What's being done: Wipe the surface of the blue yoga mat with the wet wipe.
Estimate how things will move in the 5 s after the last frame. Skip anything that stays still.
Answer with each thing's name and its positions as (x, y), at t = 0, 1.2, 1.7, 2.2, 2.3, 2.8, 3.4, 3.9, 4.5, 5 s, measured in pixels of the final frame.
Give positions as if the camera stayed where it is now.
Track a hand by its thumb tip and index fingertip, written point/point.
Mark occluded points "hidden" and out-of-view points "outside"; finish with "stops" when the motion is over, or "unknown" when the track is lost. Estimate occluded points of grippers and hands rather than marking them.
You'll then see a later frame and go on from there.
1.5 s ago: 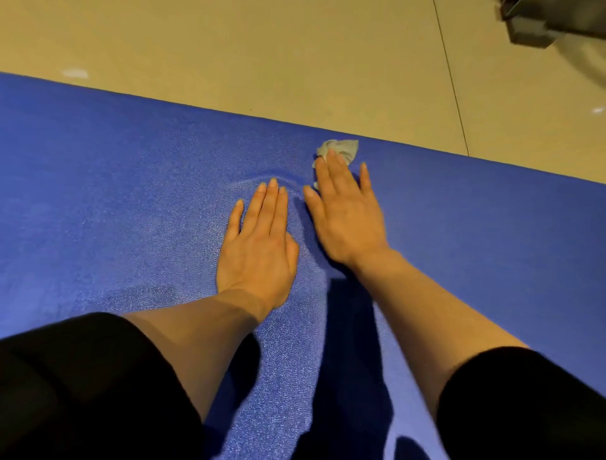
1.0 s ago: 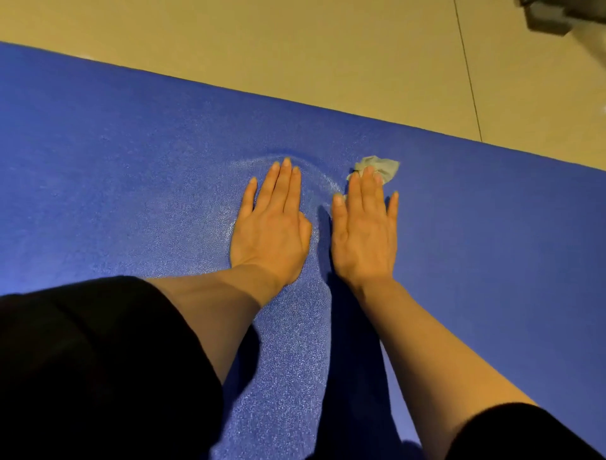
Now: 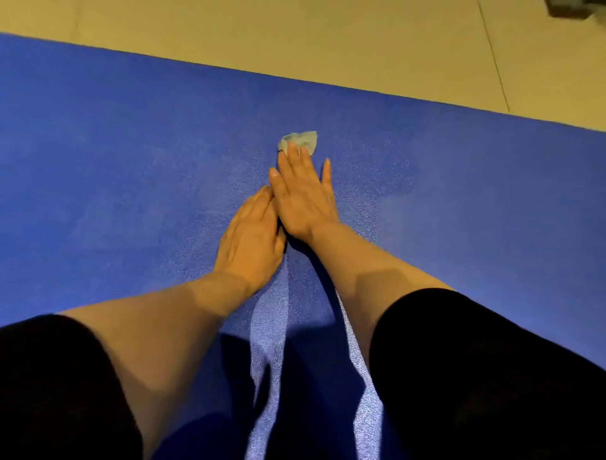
crumpled white wet wipe: (297, 145) (396, 228) (404, 278) (386, 330) (386, 334) (417, 351) (385, 393) (355, 455) outside outside
left hand: (278, 222)/(278, 186) (319, 267)/(314, 228) (324, 295)/(320, 251) (323, 406)/(330, 349) (327, 433)/(329, 371) outside/(320, 418) outside/(314, 454) outside outside outside
right hand: (272, 172)/(282, 145) (372, 261)/(383, 226) (365, 309)/(384, 271) (340, 369)/(367, 323) (345, 375)/(364, 326) (387, 392)/(403, 342) (337, 442)/(364, 385) outside/(339, 449) outside outside

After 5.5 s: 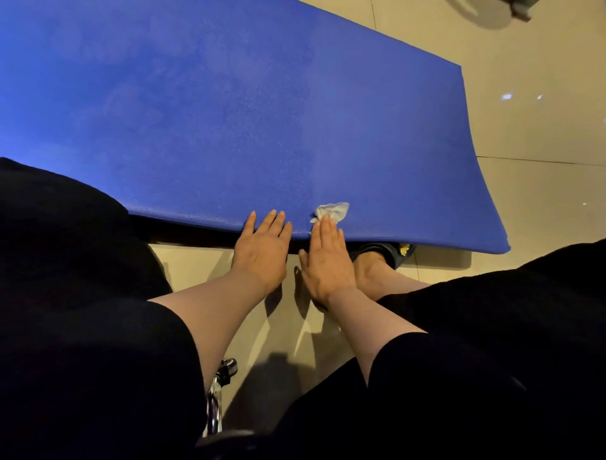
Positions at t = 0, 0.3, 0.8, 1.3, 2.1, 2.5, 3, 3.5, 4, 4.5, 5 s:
crumpled white wet wipe: (329, 213) (344, 207) (336, 196) (308, 192) (307, 177) (309, 171) (324, 153) (329, 138) (316, 119) (318, 145) (313, 114)
left hand: (280, 247)/(289, 211) (277, 245)/(286, 208) (283, 227)/(289, 200) (286, 215)/(286, 189) (295, 190)/(291, 165) (293, 197)/(291, 164) (292, 197)/(292, 161) (294, 198)/(292, 161) (294, 196)/(292, 159) (298, 148)/(289, 129) (281, 126)/(274, 103)
right hand: (304, 245)/(319, 216) (321, 230)/(334, 206) (315, 216)/(325, 197) (293, 221)/(296, 198) (297, 208)/(294, 186) (311, 201)/(301, 182) (310, 179)/(313, 159) (311, 162)/(320, 142) (301, 146)/(307, 124) (327, 183)/(311, 157) (313, 145)/(307, 124)

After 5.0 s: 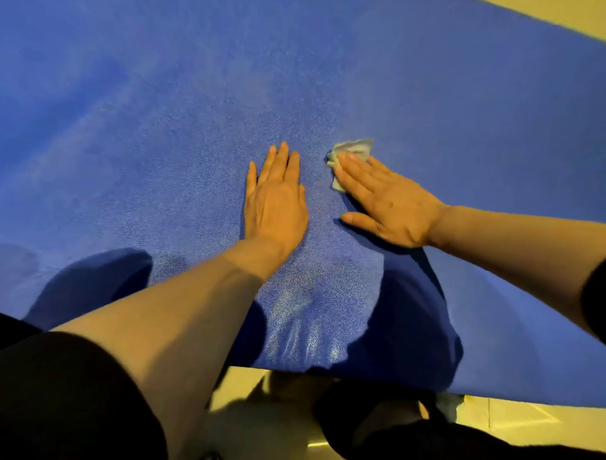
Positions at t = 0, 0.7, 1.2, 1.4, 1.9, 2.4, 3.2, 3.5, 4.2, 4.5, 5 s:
crumpled white wet wipe: (347, 158) (328, 147) (370, 68) (341, 101) (352, 71) (367, 13) outside outside (378, 26) (368, 19) outside
left hand: (296, 177)/(289, 140) (292, 174)/(290, 139) (315, 126)/(309, 92) (309, 111)/(315, 76) (310, 60)/(320, 14) (322, 30)/outside (322, 30)/outside (318, 30)/outside (323, 25)/outside stops
right hand: (341, 212)/(338, 168) (334, 191)/(325, 157) (354, 113)/(358, 83) (333, 144)/(333, 114) (344, 113)/(344, 87) (346, 53)/(356, 26) outside outside (398, 25)/(397, 32) (366, 24)/(373, 32) (390, 4)/(386, 7)

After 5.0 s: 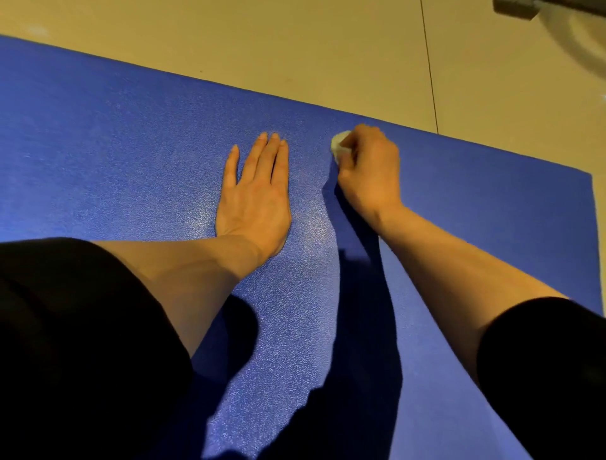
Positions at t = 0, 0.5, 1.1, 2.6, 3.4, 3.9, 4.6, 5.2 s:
crumpled white wet wipe: (341, 145) (332, 176) (344, 215) (358, 290) (335, 355) (343, 409) outside outside
left hand: (270, 182)/(275, 131) (271, 183)/(277, 133) (281, 255)/(280, 211) (258, 375)/(255, 322) (258, 412)/(260, 355) outside/(266, 449) outside outside
right hand: (348, 153)/(345, 155) (339, 184)/(332, 187) (319, 246)/(332, 220) (325, 333)/(350, 284) (314, 422)/(332, 345) outside/(331, 387) outside/(347, 445) outside

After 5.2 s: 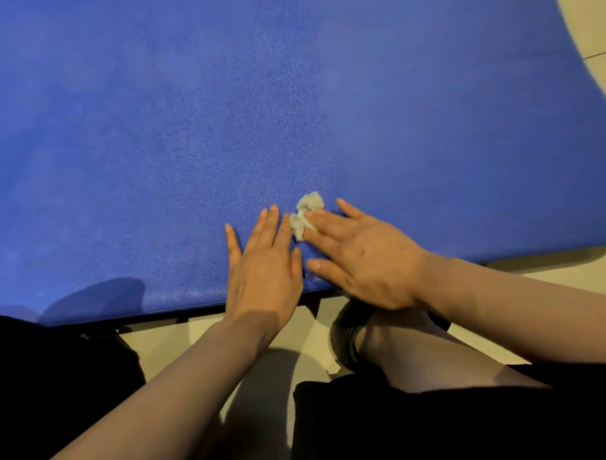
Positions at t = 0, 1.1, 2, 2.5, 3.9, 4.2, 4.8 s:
crumpled white wet wipe: (307, 215) (313, 265) (363, 239) (349, 222) (337, 168) (324, 127) (328, 117)
left hand: (291, 239)/(283, 202) (297, 276)/(292, 242) (326, 232)/(316, 194) (328, 222)/(317, 184) (315, 182)/(306, 139) (311, 169)/(305, 121) (318, 145)/(305, 93)
right hand: (313, 260)/(294, 217) (328, 299)/(309, 277) (371, 274)/(357, 249) (348, 259)/(350, 229) (324, 219)/(332, 182) (321, 172)/(319, 137) (322, 158)/(322, 133)

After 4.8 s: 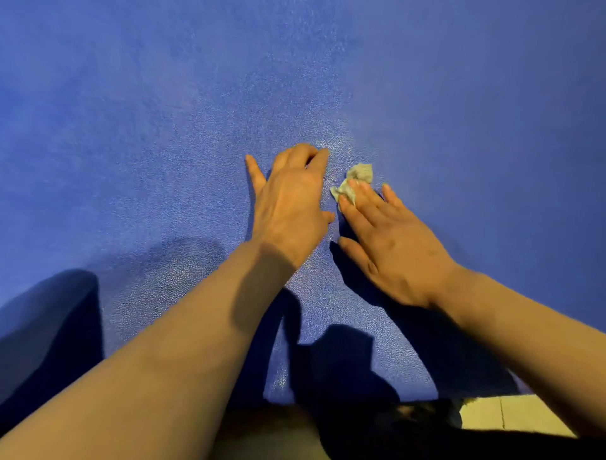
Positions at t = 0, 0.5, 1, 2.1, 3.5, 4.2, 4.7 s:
crumpled white wet wipe: (352, 184) (354, 82) (355, 23) outside outside outside outside
left hand: (333, 209)/(328, 144) (335, 220)/(319, 124) (336, 149)/(317, 54) (322, 115)/outside (324, 109)/outside (324, 109)/outside (327, 100)/(298, 5)
right hand: (339, 240)/(339, 193) (336, 137)/(341, 88) (336, 75)/(342, 27) outside outside (315, 16)/outside (338, 46)/outside

